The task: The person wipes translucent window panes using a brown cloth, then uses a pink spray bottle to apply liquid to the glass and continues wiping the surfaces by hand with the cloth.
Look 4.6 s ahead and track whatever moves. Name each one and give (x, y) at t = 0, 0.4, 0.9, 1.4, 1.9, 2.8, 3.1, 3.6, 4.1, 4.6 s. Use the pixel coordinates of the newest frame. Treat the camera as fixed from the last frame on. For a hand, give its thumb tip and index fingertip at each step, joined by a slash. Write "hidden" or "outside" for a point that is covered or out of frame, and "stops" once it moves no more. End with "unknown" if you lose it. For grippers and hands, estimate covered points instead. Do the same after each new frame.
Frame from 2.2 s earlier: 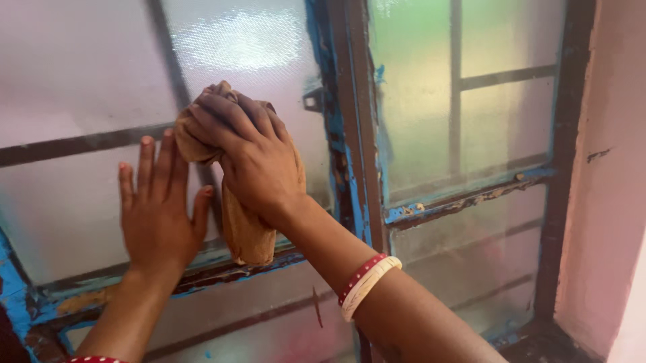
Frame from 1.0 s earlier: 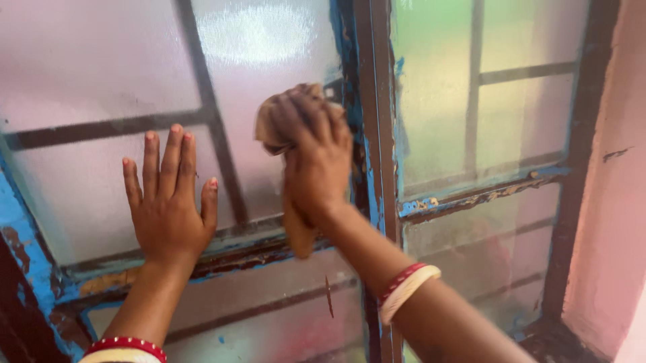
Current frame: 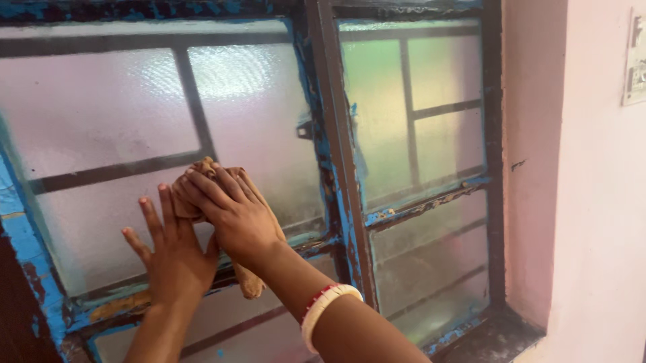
brown cloth: (230, 214) (330, 154) (355, 156) (356, 219) (365, 274) (295, 340) outside outside outside outside
left hand: (223, 230)/(177, 189) (259, 203)/(220, 169) (329, 151)/(306, 115) (332, 227)/(319, 191) (327, 269)/(327, 234) (289, 325)/(267, 306) outside outside outside outside
right hand: (220, 219)/(182, 181) (324, 145)/(290, 120) (349, 141)/(350, 106) (350, 210)/(349, 178) (351, 279)/(337, 253) (297, 333)/(287, 301) (313, 358)/(298, 337) outside outside outside

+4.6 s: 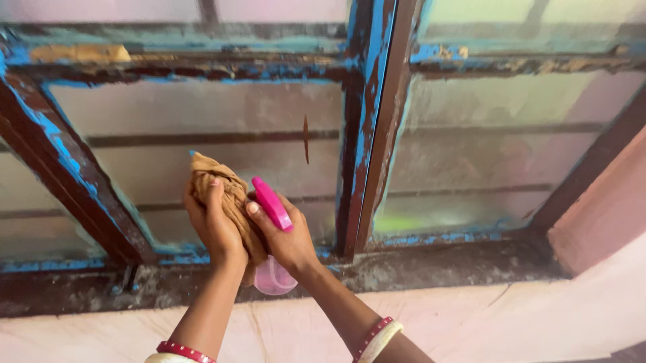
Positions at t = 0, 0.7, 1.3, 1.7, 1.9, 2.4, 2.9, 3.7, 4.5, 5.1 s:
brown cloth: (230, 207) outside outside outside outside outside outside outside outside outside
pink spray bottle: (274, 245) (252, 11) outside outside outside outside outside outside outside outside
left hand: (212, 183)/(197, 172) outside outside outside outside outside outside outside outside outside
right hand: (251, 206)/(252, 195) outside outside outside outside unknown

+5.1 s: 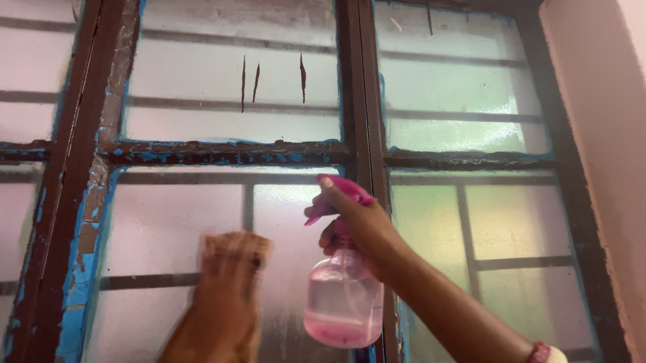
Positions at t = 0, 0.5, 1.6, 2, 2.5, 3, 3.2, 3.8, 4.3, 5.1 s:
brown cloth: (240, 287) (238, 259) (258, 275) (179, 235) (127, 286) (277, 253) (304, 268) (168, 231) (127, 276) (262, 292)
pink spray bottle: (343, 272) (327, 283) (336, 293) (294, 303) (294, 325) (367, 293) (360, 284) (248, 320) (252, 335) (314, 299)
left hand: (257, 275)/(250, 243) (249, 221)/(246, 191) (277, 253)/(281, 225) (188, 213)/(183, 190) (141, 266)/(117, 232) (293, 245)/(285, 208) (324, 252)/(324, 210) (178, 216)/(164, 182) (139, 260)/(118, 227) (276, 284)/(275, 240)
right hand: (327, 182)/(318, 207) (308, 195)/(302, 221) (310, 205)/(306, 237) (272, 213)/(266, 240) (260, 244)/(258, 274) (345, 204)/(338, 227) (339, 202)/(334, 227) (232, 230)/(227, 252) (236, 245)/(230, 271) (298, 218)/(291, 243)

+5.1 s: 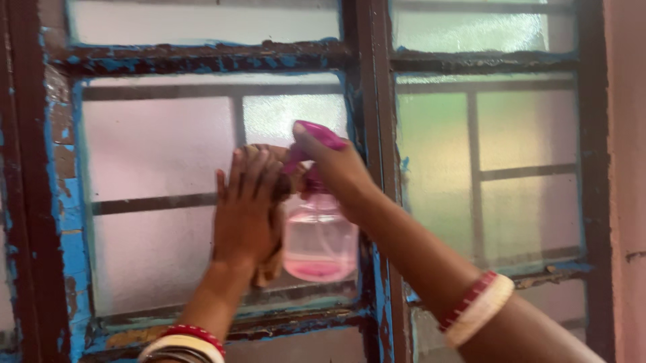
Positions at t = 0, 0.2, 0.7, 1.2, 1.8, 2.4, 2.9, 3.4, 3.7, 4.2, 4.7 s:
brown cloth: (265, 210) (225, 204) (125, 251) (217, 244) (295, 239) (117, 271) (118, 281) (121, 298) (194, 303) (169, 298) (190, 294)
pink spray bottle: (319, 212) (276, 217) (283, 268) (367, 310) (380, 289) (249, 357) outside outside outside outside outside
left hand: (278, 201)/(274, 158) (241, 196)/(232, 157) (141, 240)/(114, 210) (231, 230)/(217, 198) (301, 239)/(311, 207) (132, 265)/(117, 229) (140, 283)/(123, 248) (139, 288)/(125, 257) (201, 302)/(197, 267) (178, 290)/(160, 261) (197, 292)/(197, 255)
right hand: (297, 129)/(292, 159) (248, 128)/(245, 144) (252, 179)/(249, 211) (326, 224)/(325, 247) (348, 201)/(338, 205) (208, 270)/(211, 291) (150, 304)/(165, 331) (203, 317)/(205, 343) (224, 317)/(232, 313) (230, 319)/(236, 321) (228, 321)/(236, 306)

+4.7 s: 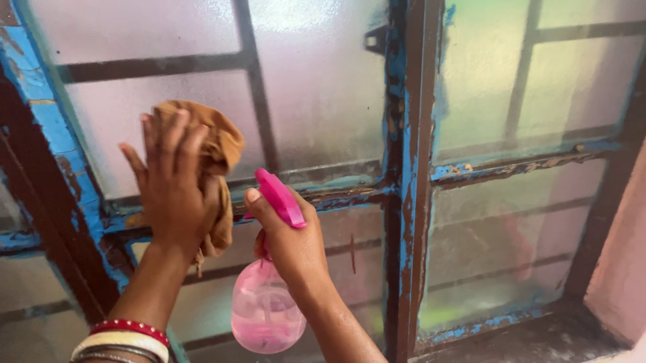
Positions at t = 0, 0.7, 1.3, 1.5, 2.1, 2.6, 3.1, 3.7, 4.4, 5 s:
brown cloth: (204, 173) (163, 189) (320, 185) (218, 188) (156, 236) (241, 218) (307, 200) (144, 222) (311, 219) (217, 240)
pink spray bottle: (270, 274) (285, 297) (402, 258) (369, 266) (279, 314) (354, 281) (390, 264) (306, 317) (391, 289) (367, 306)
left hand: (211, 172)/(203, 132) (167, 177)/(145, 148) (319, 189)/(329, 149) (222, 187)/(214, 145) (167, 232)/(149, 195) (263, 200)/(259, 168) (317, 207)/(327, 181) (151, 220)/(133, 193) (341, 212)/(321, 183) (229, 237)/(215, 204)
right hand: (253, 193)/(256, 182) (268, 214)/(266, 232) (408, 168)/(393, 156) (363, 180)/(349, 194) (267, 224)/(258, 243) (346, 210)/(340, 208) (382, 196)/(373, 185) (279, 246)/(276, 238) (373, 215)/(367, 224) (343, 233)/(336, 224)

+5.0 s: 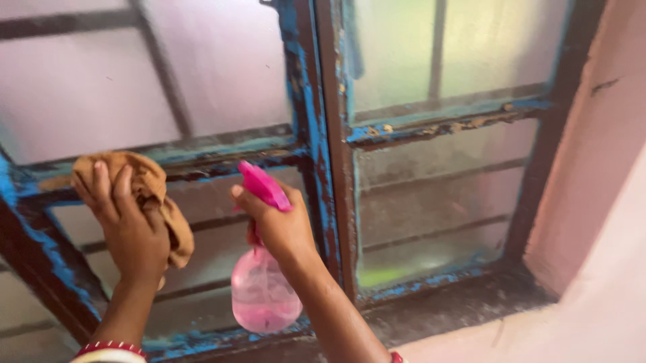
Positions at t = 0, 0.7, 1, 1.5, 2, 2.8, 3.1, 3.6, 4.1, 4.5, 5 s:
brown cloth: (136, 204) (124, 229) (229, 221) (221, 218) (109, 257) (267, 242) (152, 244) (132, 254) (271, 222) (191, 216) (115, 257)
pink spray bottle: (264, 259) (256, 296) (299, 254) (300, 265) (231, 309) (321, 272) (275, 280) (233, 289) (328, 243) (273, 248) (235, 267)
left hand: (152, 202)/(129, 169) (141, 218)/(104, 196) (251, 224)/(239, 194) (233, 223)/(232, 196) (116, 248)/(91, 221) (278, 261)/(287, 227) (164, 246)/(151, 217) (139, 239)/(106, 210) (304, 224)/(308, 189) (199, 226)/(196, 191) (124, 238)/(87, 218)
right hand: (237, 192)/(240, 185) (226, 235)/(231, 247) (281, 192)/(282, 199) (283, 202)/(283, 199) (202, 247)/(208, 253) (300, 212)/(301, 212) (249, 226)/(254, 225) (209, 238)/(215, 240) (318, 190)/(318, 189) (257, 207)/(261, 211) (209, 237)/(214, 230)

